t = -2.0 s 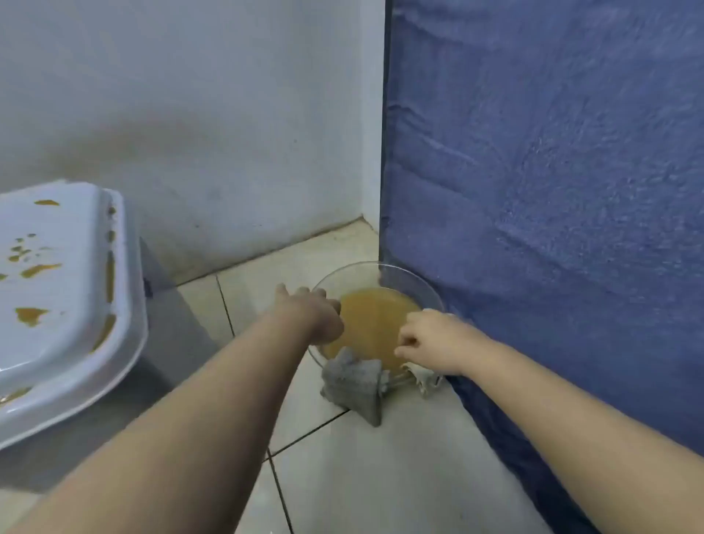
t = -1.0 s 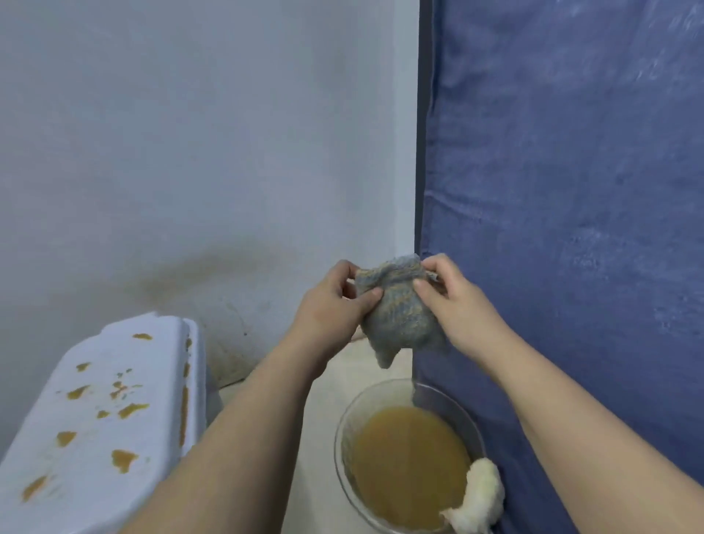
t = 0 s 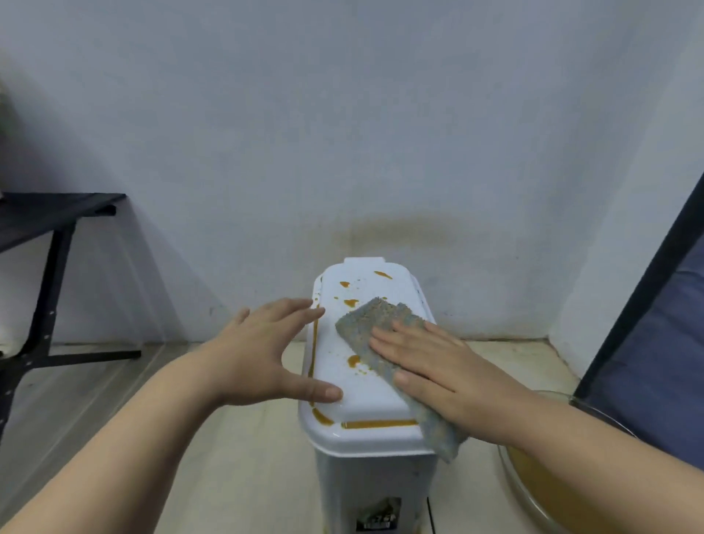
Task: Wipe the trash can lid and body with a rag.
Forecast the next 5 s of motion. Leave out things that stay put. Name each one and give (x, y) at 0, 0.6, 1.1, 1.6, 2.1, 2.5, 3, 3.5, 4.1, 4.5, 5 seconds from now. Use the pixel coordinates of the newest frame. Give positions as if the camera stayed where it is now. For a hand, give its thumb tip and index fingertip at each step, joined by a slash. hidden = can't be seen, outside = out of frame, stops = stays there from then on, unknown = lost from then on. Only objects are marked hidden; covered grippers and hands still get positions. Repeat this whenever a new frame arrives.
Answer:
blue-grey striped rag: (394, 369) (410, 375) (403, 369) (384, 355) (431, 355) (411, 413) (382, 379) (422, 311) (416, 323) (405, 340) (414, 319)
grey pedal trash can with white lid: (372, 402) (372, 402) (372, 402) (372, 402) (372, 402) (354, 386) (343, 380) (350, 374) (357, 376) (351, 379) (354, 380)
left hand: (345, 396)/(329, 301) (345, 387)/(318, 284) (348, 387)/(323, 284) (349, 390)/(324, 286) (357, 345)/(359, 302) (370, 325)/(370, 298) (359, 324)/(368, 293) (367, 330)/(379, 298) (371, 335)/(387, 304) (366, 340)/(383, 306) (366, 339)/(383, 306)
right hand: (392, 368)/(365, 330) (396, 348)/(376, 316) (380, 353)/(353, 317) (342, 317)/(330, 288) (428, 306)/(434, 282) (402, 392)/(437, 354) (385, 351)/(416, 323) (428, 269)/(416, 268) (431, 294)/(432, 280) (420, 311)/(431, 289) (433, 281)/(424, 273)

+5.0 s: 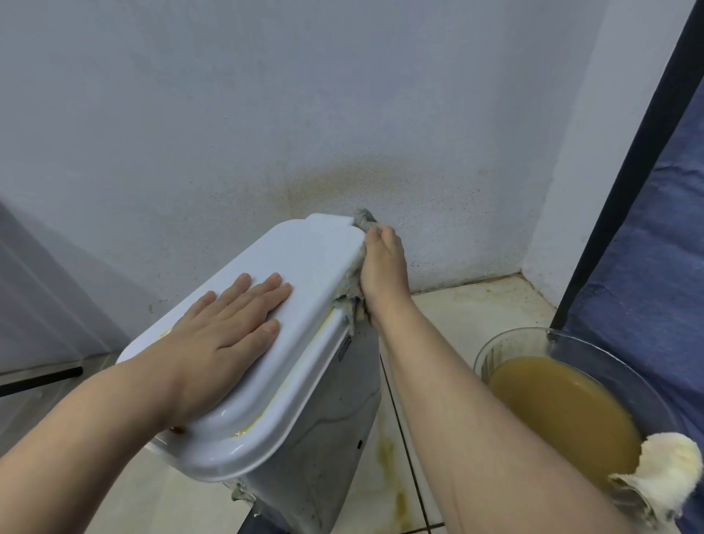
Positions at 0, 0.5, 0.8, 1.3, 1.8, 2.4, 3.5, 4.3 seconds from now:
blue-grey striped rag: (355, 281) (329, 325) (306, 358) (357, 287) (359, 301) (354, 319) (379, 325) (371, 336)
grey pedal trash can with white lid: (277, 372) (270, 377) (267, 375) (258, 377) (266, 385) (265, 381) (263, 371) (253, 367)
left hand: (270, 321)/(294, 273) (276, 319)/(292, 277) (276, 318)/(290, 275) (228, 322)/(261, 280) (218, 306)/(226, 267) (227, 303)/(230, 264) (320, 287)/(322, 249) (313, 287)/(325, 249)
right hand: (374, 230)/(365, 223) (348, 280)/(363, 248) (315, 323)/(319, 275) (340, 235)/(333, 218) (314, 246)/(302, 223) (350, 272)/(358, 238) (383, 283)/(391, 239) (353, 243)/(354, 247)

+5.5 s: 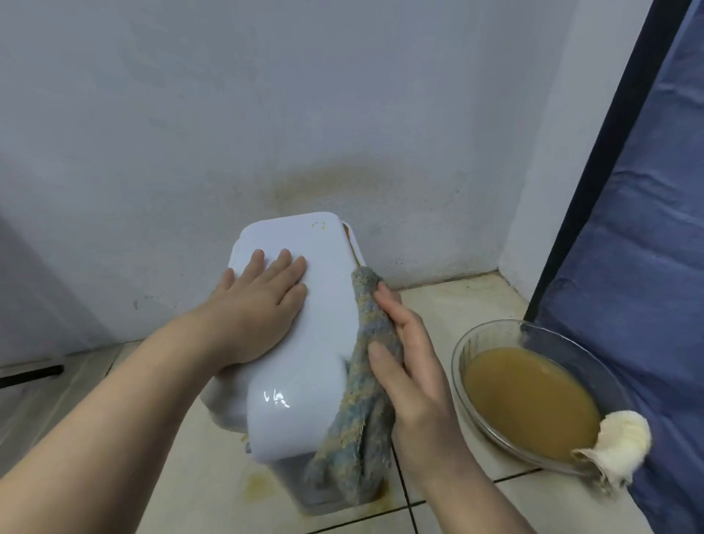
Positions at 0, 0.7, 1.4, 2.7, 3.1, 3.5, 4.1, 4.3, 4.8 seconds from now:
blue-grey striped rag: (361, 385) (331, 385) (302, 359) (332, 289) (333, 257) (338, 328) (322, 333) (380, 287) (340, 329)
grey pedal trash can with white lid: (297, 363) (281, 367) (262, 355) (266, 339) (254, 343) (257, 366) (253, 361) (252, 358) (247, 367)
left hand: (301, 282)/(304, 250) (299, 287)/(299, 254) (274, 298)/(293, 258) (276, 298)/(293, 255) (257, 299)/(287, 256) (260, 289)/(270, 249) (263, 291)/(278, 253) (266, 289)/(281, 250) (270, 282)/(280, 244)
right hand: (367, 343)/(372, 287) (349, 339)/(351, 285) (313, 320)/(331, 270) (331, 245)/(334, 216) (305, 213)/(300, 216) (362, 289)/(385, 260) (343, 295)/(372, 262) (371, 235)/(355, 222) (360, 296)/(376, 262)

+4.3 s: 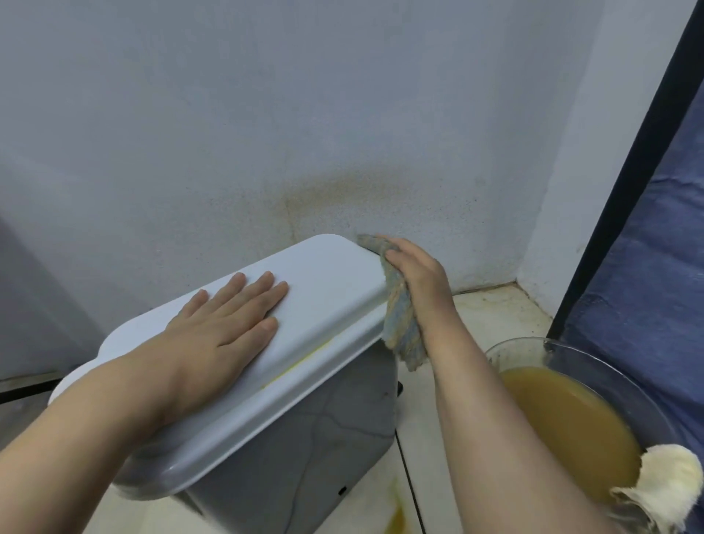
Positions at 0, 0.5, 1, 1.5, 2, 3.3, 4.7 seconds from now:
blue-grey striped rag: (398, 306) (356, 356) (339, 347) (362, 380) (332, 414) (349, 465) (371, 362)
grey pedal trash can with white lid: (259, 391) (252, 400) (242, 396) (245, 388) (237, 372) (275, 394) (289, 372)
left hand: (275, 311)/(292, 267) (279, 303)/(290, 260) (280, 307)/(285, 262) (308, 295)/(312, 255) (314, 300)/(326, 258) (376, 346)/(375, 288) (275, 255)/(269, 194)
right hand: (388, 250)/(371, 235) (379, 319)/(396, 280) (307, 259)/(295, 249) (369, 313)/(378, 266) (348, 338)/(371, 281) (369, 418)/(376, 392) (325, 336)/(342, 289)

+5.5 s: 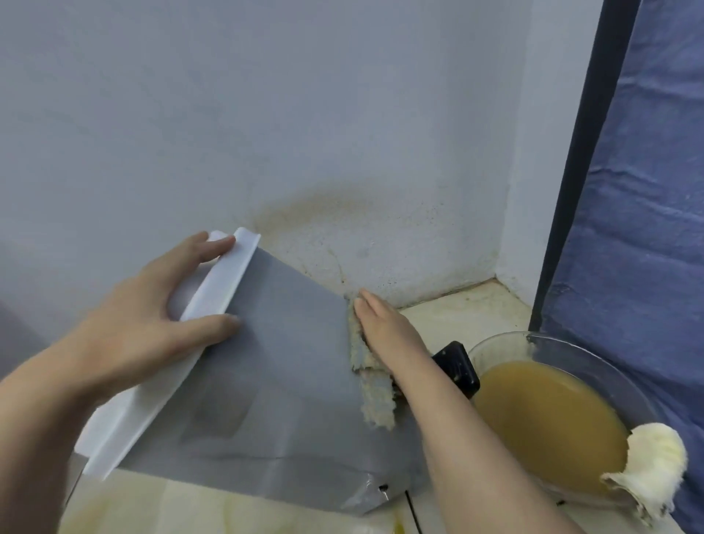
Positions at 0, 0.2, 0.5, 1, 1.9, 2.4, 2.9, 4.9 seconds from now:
blue-grey striped rag: (371, 363) (286, 360) (334, 349) (384, 401) (424, 387) (451, 412) (410, 412) (296, 418)
grey pedal trash can with white lid: (264, 385) (264, 388) (278, 383) (268, 380) (255, 385) (260, 384) (264, 383) (185, 443)
left hand: (225, 319)/(232, 235) (199, 267)/(228, 235) (226, 265)/(253, 236) (229, 257)/(228, 225) (207, 273)/(208, 242) unknown
right hand: (357, 295)/(353, 286) (265, 305)/(256, 252) (322, 286)/(331, 250) (395, 342)/(410, 320) (415, 330)/(400, 304) (437, 405)/(446, 410) (362, 387)/(366, 343) (260, 333)/(260, 274)

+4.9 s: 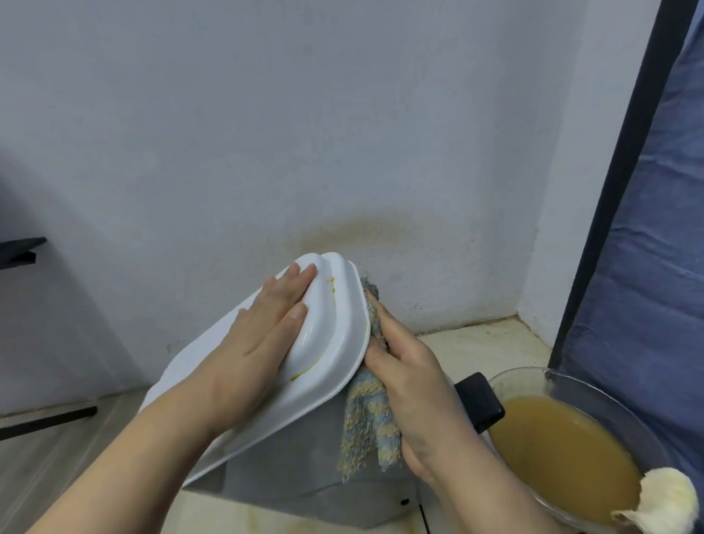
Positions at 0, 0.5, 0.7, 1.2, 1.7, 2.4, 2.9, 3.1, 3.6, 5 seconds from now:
blue-grey striped rag: (370, 396) (378, 407) (379, 428) (323, 341) (340, 386) (343, 417) (359, 362) (335, 430) (353, 369) (373, 484)
grey pedal trash can with white lid: (303, 396) (269, 411) (257, 417) (247, 418) (247, 420) (317, 394) (310, 405) (293, 401) (292, 396) (314, 410)
left hand: (311, 301)/(317, 248) (313, 308)/(320, 278) (316, 327)/(315, 298) (251, 337)/(253, 304) (250, 335)/(249, 304) (297, 312)/(302, 293) (312, 320)/(313, 294) (305, 326)/(305, 296) (308, 329)/(311, 295) (378, 367)/(369, 301)
right hand: (347, 327)/(347, 283) (378, 337)/(368, 314) (376, 363)/(368, 339) (322, 354)/(313, 321) (293, 374)/(310, 334) (366, 353)/(383, 318) (341, 312)/(346, 285) (344, 369)/(351, 320) (332, 315)/(342, 282) (374, 426)/(367, 415)

